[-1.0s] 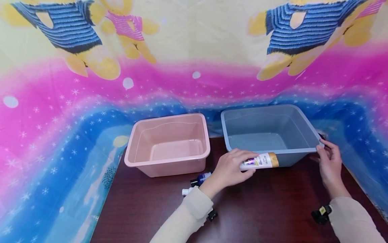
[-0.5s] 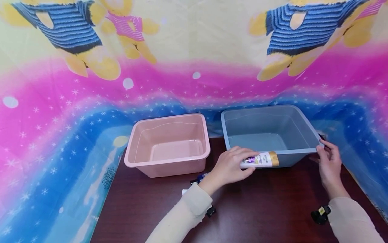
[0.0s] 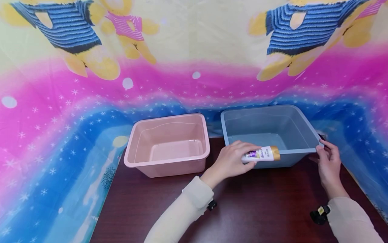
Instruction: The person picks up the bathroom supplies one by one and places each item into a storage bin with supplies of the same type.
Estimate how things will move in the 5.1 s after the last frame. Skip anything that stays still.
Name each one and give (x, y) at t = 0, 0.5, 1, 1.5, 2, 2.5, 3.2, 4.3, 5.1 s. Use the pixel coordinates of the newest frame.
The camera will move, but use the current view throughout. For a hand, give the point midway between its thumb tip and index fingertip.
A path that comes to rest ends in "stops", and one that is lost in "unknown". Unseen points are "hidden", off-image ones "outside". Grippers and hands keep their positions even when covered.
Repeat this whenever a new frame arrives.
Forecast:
white tube with gold cap: (261, 155) (260, 152) (259, 148) (259, 145) (258, 141) (257, 138) (256, 136) (250, 138) hidden
left hand: (261, 156) (261, 153) (260, 149) (261, 147) (259, 142) (258, 139) (258, 138) (252, 138) (251, 135)

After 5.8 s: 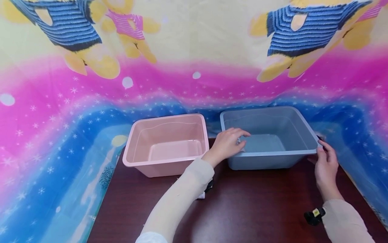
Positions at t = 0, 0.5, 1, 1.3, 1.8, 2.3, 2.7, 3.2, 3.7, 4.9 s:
left hand: (251, 139) (253, 145) (245, 149) (238, 150) (227, 155) (220, 164) (214, 168) (206, 173) (201, 177) (196, 183)
right hand: (324, 144) (325, 146) (327, 152) (326, 155) (321, 161) (313, 163) (302, 164) (288, 164) (270, 165) (244, 165)

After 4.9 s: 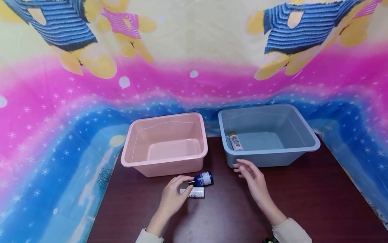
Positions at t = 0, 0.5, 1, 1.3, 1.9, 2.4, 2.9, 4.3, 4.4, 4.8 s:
left hand: (195, 182) (191, 185) (192, 187) (193, 188) (193, 188) (193, 189) (192, 189) (194, 193) stops
right hand: (242, 164) (226, 165) (216, 160) (213, 155) (209, 146) (208, 144) (205, 146) stops

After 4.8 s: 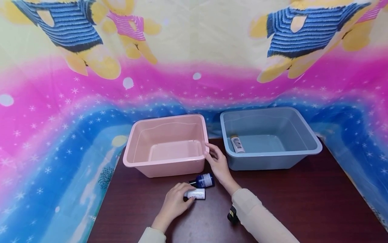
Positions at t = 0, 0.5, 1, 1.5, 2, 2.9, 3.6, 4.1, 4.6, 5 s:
white Dove bottle: (194, 194) (195, 197) (195, 198) (194, 196) (191, 192) (187, 188) (186, 183) (187, 175) (181, 163) (175, 156)
left hand: (197, 194) (199, 197) (200, 198) (198, 196) (195, 193) (190, 188) (188, 183) (189, 175) (183, 162) (179, 155)

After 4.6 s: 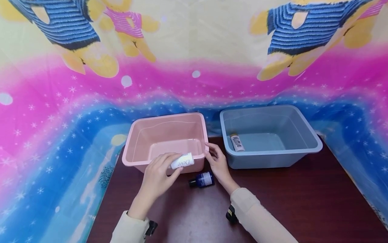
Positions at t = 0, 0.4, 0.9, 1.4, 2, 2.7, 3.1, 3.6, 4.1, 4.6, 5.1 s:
white Dove bottle: (180, 162) (175, 155) (172, 148) (171, 143) (170, 141) (174, 146) (176, 148) (176, 148) (176, 151) (177, 154) (177, 157)
left hand: (183, 162) (178, 155) (176, 148) (174, 143) (174, 141) (178, 146) (179, 148) (180, 148) (178, 147) stops

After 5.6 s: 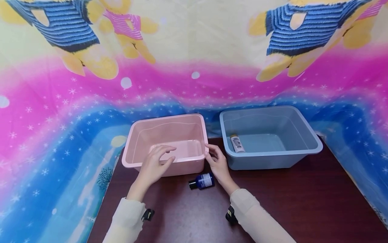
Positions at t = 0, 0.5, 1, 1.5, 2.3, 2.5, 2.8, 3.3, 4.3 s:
left hand: (177, 153) (179, 159) (181, 166) (183, 172) (192, 178) (193, 179) (196, 179) (201, 181) (207, 179)

